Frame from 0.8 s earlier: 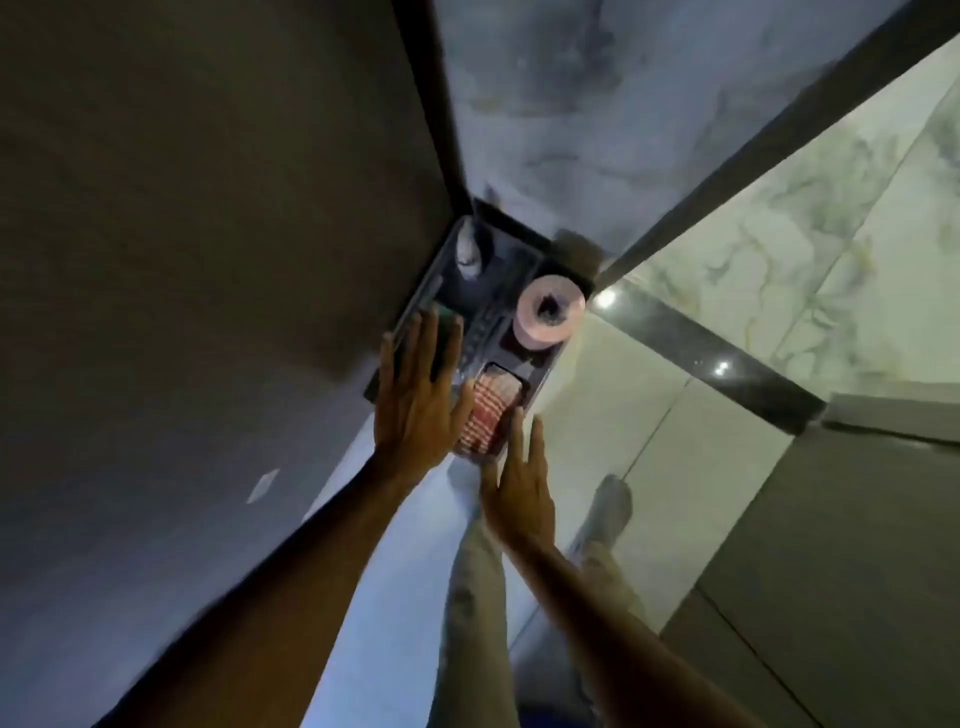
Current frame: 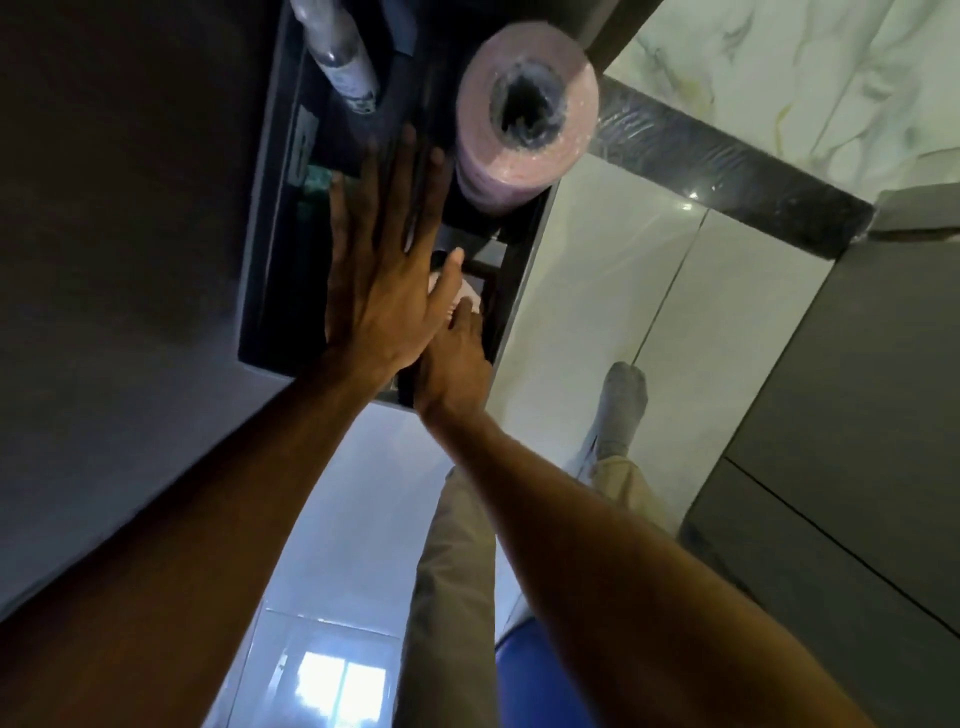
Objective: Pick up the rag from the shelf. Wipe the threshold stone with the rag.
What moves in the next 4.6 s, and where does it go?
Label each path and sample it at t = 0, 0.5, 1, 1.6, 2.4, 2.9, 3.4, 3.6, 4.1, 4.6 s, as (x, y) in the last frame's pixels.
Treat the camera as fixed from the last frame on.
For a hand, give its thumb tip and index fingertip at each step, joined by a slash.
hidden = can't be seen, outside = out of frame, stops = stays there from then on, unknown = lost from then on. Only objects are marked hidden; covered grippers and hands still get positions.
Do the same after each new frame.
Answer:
red and white striped rag: (459, 294) (687, 309) (786, 191) (675, 132) (605, 117) (598, 110) (614, 117) (665, 189) (738, 213) (770, 223)
left hand: (469, 248)/(429, 149) (705, 331)/(722, 188) (728, 257)/(697, 210) (595, 223)/(586, 188) (582, 208)/(561, 173) (576, 205)/(558, 171) (579, 205)/(564, 172) (581, 211)/(573, 172) (633, 234)/(633, 198) (674, 239)/(688, 201)
right hand: (401, 340)/(451, 284) (675, 394)/(703, 290) (790, 202)/(798, 176) (653, 154)/(673, 118) (588, 154)/(598, 110) (582, 147)/(593, 102) (595, 149)/(610, 108) (636, 211)/(658, 178) (700, 225)/(734, 199) (734, 238)/(767, 212)

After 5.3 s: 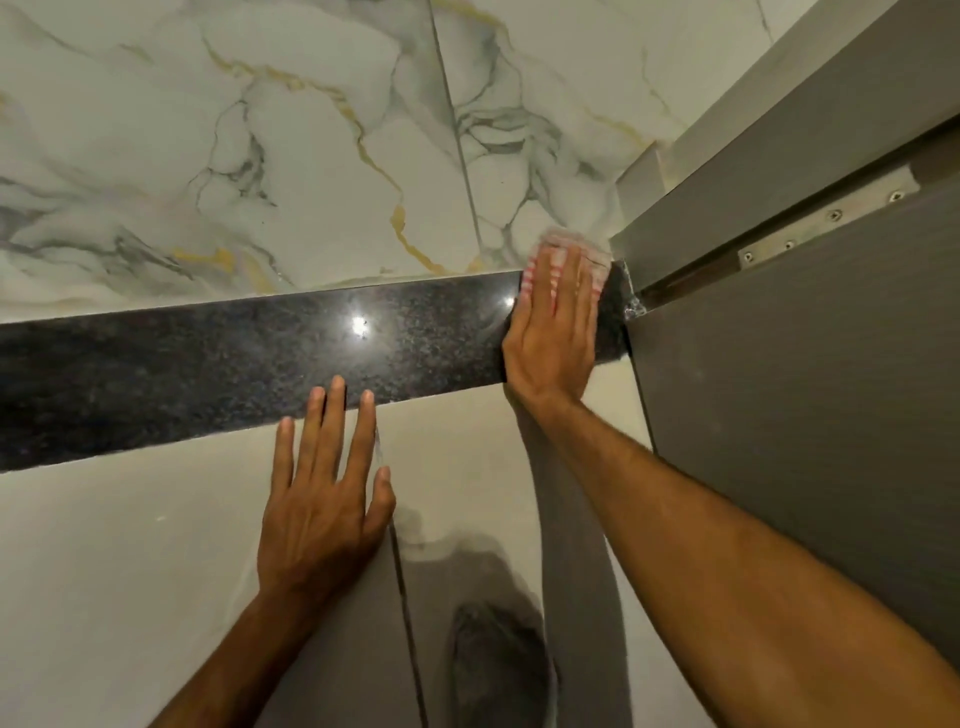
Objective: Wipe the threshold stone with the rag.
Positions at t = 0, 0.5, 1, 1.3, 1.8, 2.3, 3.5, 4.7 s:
red and white striped rag: (567, 270) (454, 264) (324, 294) (282, 405) (122, 458) (229, 289) (132, 398) (221, 325)
left hand: (376, 464)/(355, 392) (349, 467)/(310, 402) (202, 537)/(148, 484) (114, 578)/(54, 521) (86, 581)/(1, 542) (94, 586)/(7, 539) (94, 580)/(19, 537) (168, 539)/(101, 492)
right hand: (527, 298)/(555, 252) (416, 303)/(437, 249) (272, 345)/(311, 280) (277, 472)/(254, 401) (127, 530)/(87, 458) (200, 315)/(209, 271) (130, 464)/(114, 386) (228, 384)/(200, 313)

